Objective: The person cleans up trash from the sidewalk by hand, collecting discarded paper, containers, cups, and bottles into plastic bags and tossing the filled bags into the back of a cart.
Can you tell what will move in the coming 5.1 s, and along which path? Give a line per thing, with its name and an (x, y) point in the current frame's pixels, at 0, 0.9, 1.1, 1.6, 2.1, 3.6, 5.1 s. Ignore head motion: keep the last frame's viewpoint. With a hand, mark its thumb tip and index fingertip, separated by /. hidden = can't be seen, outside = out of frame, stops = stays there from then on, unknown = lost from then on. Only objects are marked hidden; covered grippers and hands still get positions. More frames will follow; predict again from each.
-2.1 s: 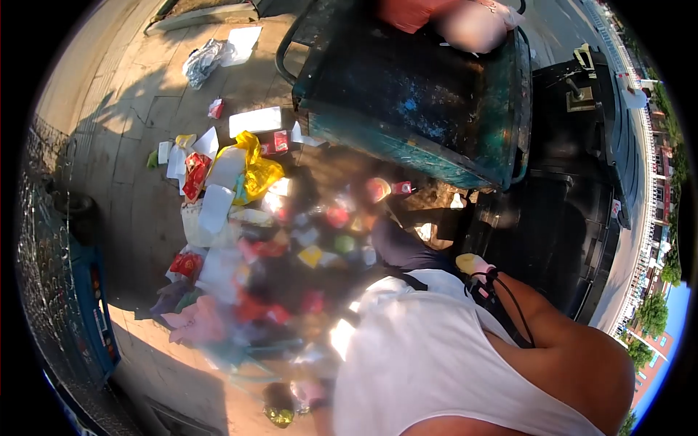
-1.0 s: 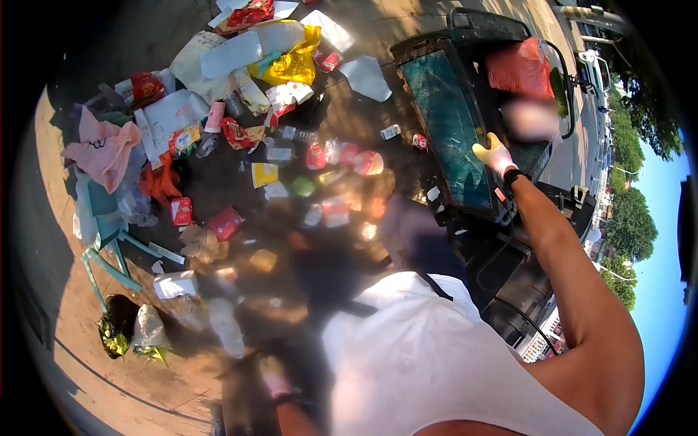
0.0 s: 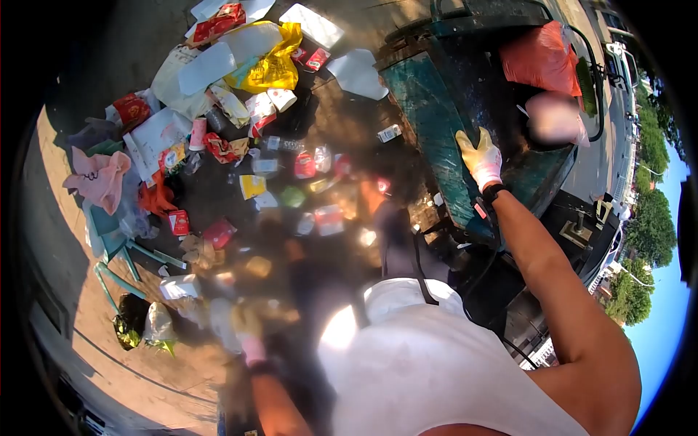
left hand: (248, 309)/(238, 305) (263, 298)/(259, 295) (267, 301)/(263, 300) (247, 300)/(234, 289) (239, 288)/(231, 280) (297, 337)/(299, 337) (248, 371)/(239, 362)
right hand: (459, 133)/(481, 127) (466, 137)/(487, 133) (467, 138)/(488, 135) (475, 136)/(488, 134) (477, 129)/(488, 125) (479, 134)/(490, 133) (479, 133)/(494, 122)

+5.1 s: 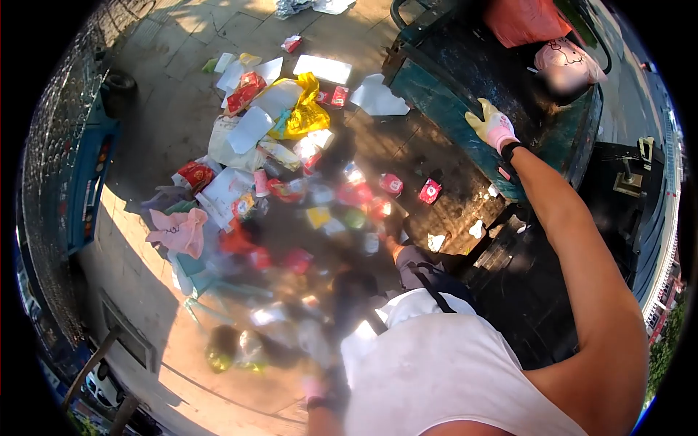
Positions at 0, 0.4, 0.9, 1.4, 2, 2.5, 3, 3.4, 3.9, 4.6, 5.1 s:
pink cartoon-print plastic bag: (178, 231) (178, 231) (178, 231) (178, 231) (178, 231) (178, 231) (181, 223) (201, 186) (228, 164) (237, 174) (238, 172)
clear plastic cup with printed logo: hidden hidden hidden hidden hidden hidden hidden (246, 207) (247, 168) hidden hidden
left hand: (317, 365)/(311, 358) (275, 349)/(271, 342) (249, 326)/(250, 320) (252, 327)/(255, 329) (210, 284)/(215, 285) (189, 247)/(176, 249) (158, 233)/(159, 232) (187, 200)/(188, 198) (212, 192)/(213, 190) stops
right hand: (469, 114)/(483, 98) (449, 207)/(459, 189) (427, 294)/(430, 292) (356, 263)/(380, 264) (303, 225)/(314, 224) (258, 216)/(262, 216) (260, 207)/(253, 205) (248, 207)/(246, 201) (248, 167)/(236, 162) (248, 200)/(246, 197) (230, 171)/(229, 166)

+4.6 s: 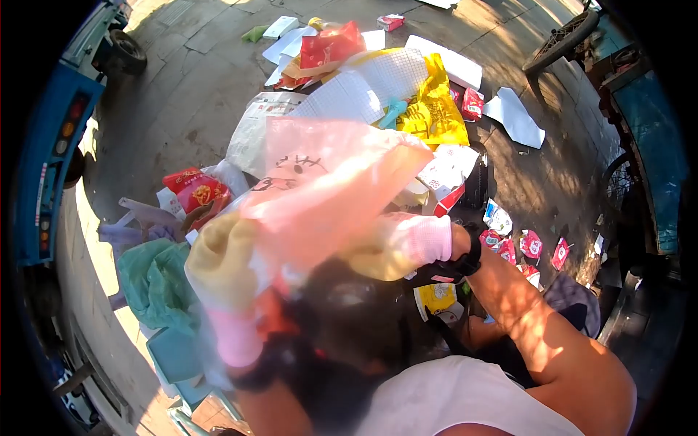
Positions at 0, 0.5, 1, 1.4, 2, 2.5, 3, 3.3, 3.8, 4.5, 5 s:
pink cartoon-print plastic bag: (327, 185) (322, 185) (310, 165) (298, 177) (303, 180) (292, 178) (321, 173) (329, 207) (266, 177) (242, 169) (253, 186)
left hand: (243, 227)/(245, 220) (247, 232)/(251, 219) (230, 205)/(232, 203) (223, 217)/(224, 211) (231, 221)/(234, 222) (208, 216)/(208, 216) (248, 191)/(214, 169) (278, 194)/(275, 189) (230, 197)/(228, 199) (211, 188)/(209, 196) (190, 209)/(193, 220)
right hand: (357, 267)/(345, 257) (308, 172)/(304, 158) (320, 185)/(314, 176) (310, 179)/(306, 172) (313, 179)/(310, 167) (305, 170)/(302, 168) (355, 198)/(336, 191) (336, 193)/(323, 189) (560, 177)/(544, 177) (566, 168)/(550, 171) (311, 206)/(299, 191)

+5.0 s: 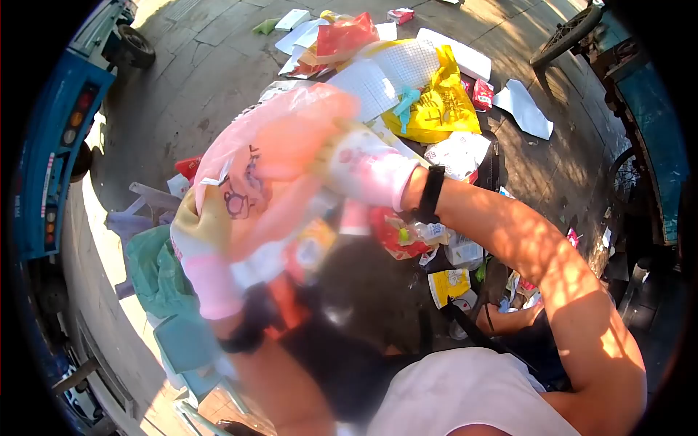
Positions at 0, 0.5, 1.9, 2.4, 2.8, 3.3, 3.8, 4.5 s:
pink cartoon-print plastic bag: (273, 163) (223, 203) (217, 240) (204, 206) (199, 206) (209, 206) (211, 208) (218, 217)
orange and red snack pouch: (311, 247) (311, 247) (311, 247) (311, 247) (321, 271) (312, 306) (331, 309) (360, 314)
green drink can: hidden hidden hidden hidden (300, 270) (300, 270) (313, 280) (209, 220)
left hand: (210, 181)/(211, 195) (170, 213)/(177, 233) (179, 228)/(193, 244) (136, 234)/(147, 240) (142, 228)/(149, 235) (153, 222)/(159, 234) (156, 218)/(163, 232) (165, 216)/(169, 230)
right hand: (333, 182)/(321, 167) (332, 299)/(310, 278) (219, 239)/(218, 211) (298, 225)/(295, 200) (334, 277)/(326, 266) (344, 304)/(344, 299) (324, 284)/(313, 270) (274, 222)/(279, 182)

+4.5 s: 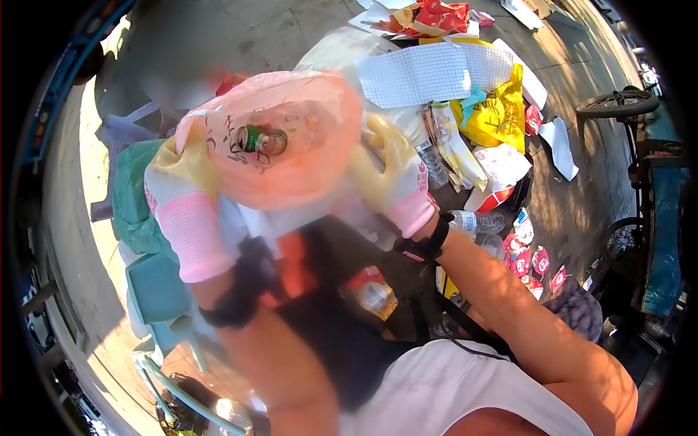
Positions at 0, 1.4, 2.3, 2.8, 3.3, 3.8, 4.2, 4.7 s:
pink cartoon-print plastic bag: (275, 140) (286, 145) (288, 146) (272, 144) (214, 161) (217, 162) (224, 158) (228, 153)
green drink can: (261, 140) (279, 149) (276, 146) hidden hidden hidden hidden hidden
clear cup with red-printed lid: hidden (335, 156) (330, 156) (345, 139) (274, 132) (284, 138) (288, 136) (301, 133)
clear water bottle with red and white label: (433, 165) (433, 165) (429, 141) (287, 137) (232, 149) (240, 151) (244, 149) hidden
folded newspaper: (340, 60) (340, 60) (340, 60) (340, 60) (359, 86) outside (328, 59) (328, 59)
sheet of grid paper: (414, 74) (414, 74) (414, 74) (414, 74) (390, 52) outside (265, 26) (265, 26)
left hand: (204, 115)/(196, 139) (201, 131)/(197, 150) (222, 137)/(213, 156) (155, 138)/(160, 149) (102, 195)/(106, 190) (103, 187)/(109, 182) (107, 181)/(112, 176) (112, 173)/(118, 170)
right hand: (342, 168)/(361, 125) (440, 174)/(440, 166) (482, 165)/(460, 147) (386, 139)/(397, 121) (401, 88)/(398, 87) outside (374, 115)/(390, 78) (344, 91)/(349, 88)

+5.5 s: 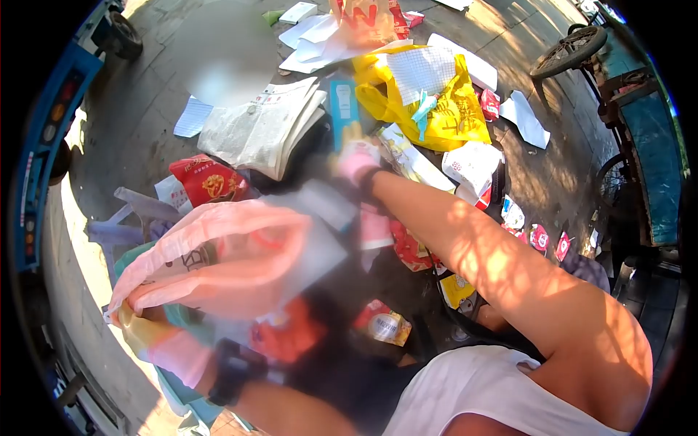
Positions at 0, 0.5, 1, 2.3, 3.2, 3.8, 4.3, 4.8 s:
pink cartoon-print plastic bag: (213, 259) (217, 254) (219, 257) (280, 200) (338, 195) (381, 172) (356, 179) (354, 222)
small white and blue box: (329, 204) (318, 196) (320, 182) (364, 168) hidden hidden hidden hidden
clear bottle with green cap: (451, 243) (451, 243) hidden (496, 225) hidden hidden hidden hidden
left hand: (115, 298)/(118, 294) (115, 289)/(116, 287) (114, 289)/(115, 288) (208, 213)/(182, 185) (305, 168)/(300, 200) (349, 174)/(324, 158) (225, 292)/(223, 297) (278, 307)/(274, 310)
right hand: (332, 155)/(349, 127) (325, 219)/(330, 189) (335, 197)/(327, 183) (443, 257)/(433, 234) (340, 236)/(311, 206) (384, 221)/(373, 186) (411, 172)/(413, 166) (412, 254)/(402, 258)

